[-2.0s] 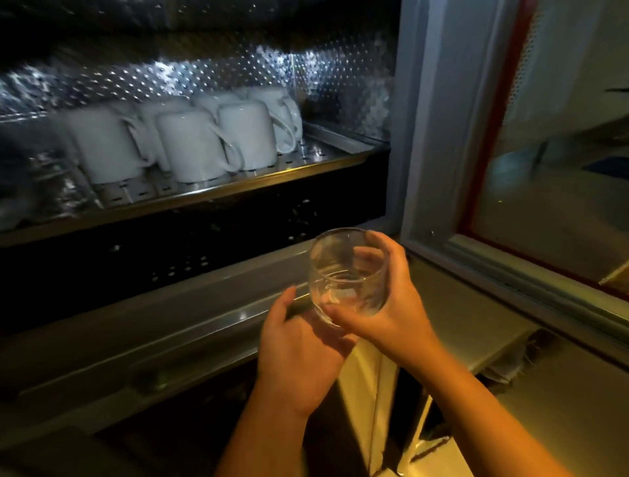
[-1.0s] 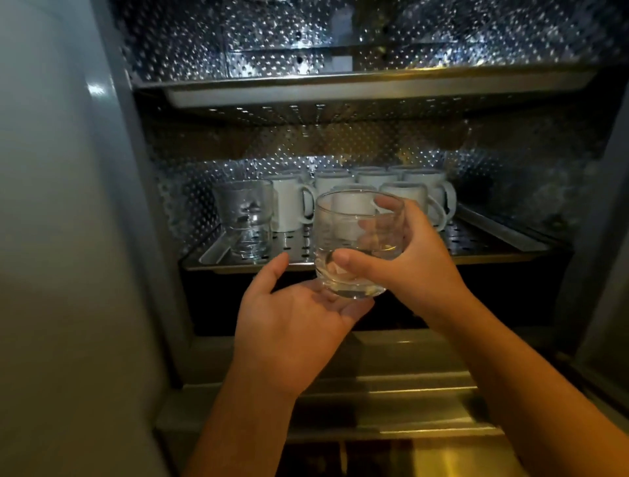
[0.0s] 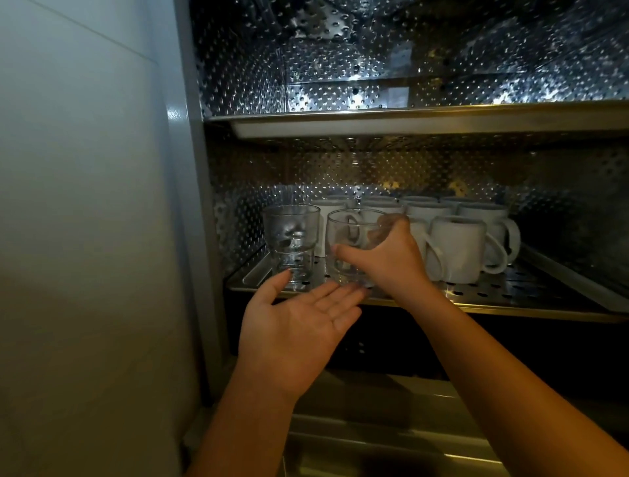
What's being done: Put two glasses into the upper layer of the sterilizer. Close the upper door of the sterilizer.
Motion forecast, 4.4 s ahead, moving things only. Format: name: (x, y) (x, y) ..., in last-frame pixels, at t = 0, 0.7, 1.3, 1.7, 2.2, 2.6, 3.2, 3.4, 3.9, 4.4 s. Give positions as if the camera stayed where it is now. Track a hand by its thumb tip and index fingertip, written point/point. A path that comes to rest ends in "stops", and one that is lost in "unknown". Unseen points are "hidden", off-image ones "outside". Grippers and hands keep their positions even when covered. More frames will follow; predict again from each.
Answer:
short clear drinking glass: (356, 244) (350, 252) stops
left hand: (299, 267)/(347, 283) (298, 272)/(348, 287) (306, 288)/(347, 290) (362, 315)/(358, 271) (443, 419)/(436, 374) outside unknown
right hand: (332, 240)/(375, 215) (322, 255)/(368, 223) (327, 260)/(375, 229) (359, 306)/(371, 266) (451, 418)/(452, 342) outside/(571, 458) unknown

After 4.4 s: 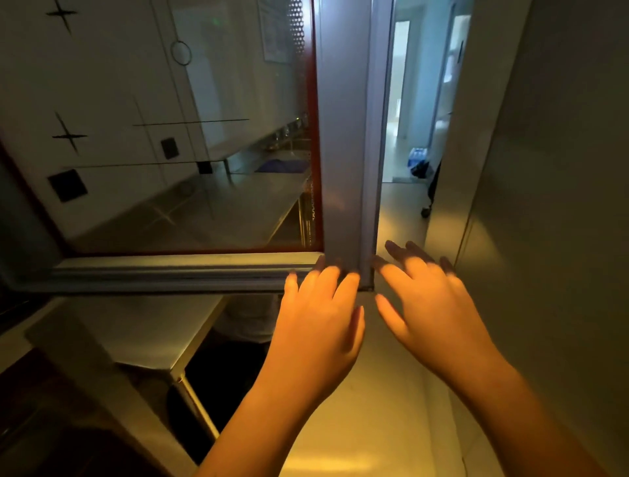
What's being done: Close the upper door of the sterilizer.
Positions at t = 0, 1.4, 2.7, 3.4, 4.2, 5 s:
red-trimmed glass sterilizer door: (197, 133) (192, 176) (119, 250) outside outside outside
left hand: (357, 319)/(355, 281) (347, 376)/(327, 331) outside unknown
right hand: (379, 310)/(376, 267) (344, 338)/(375, 262) outside unknown

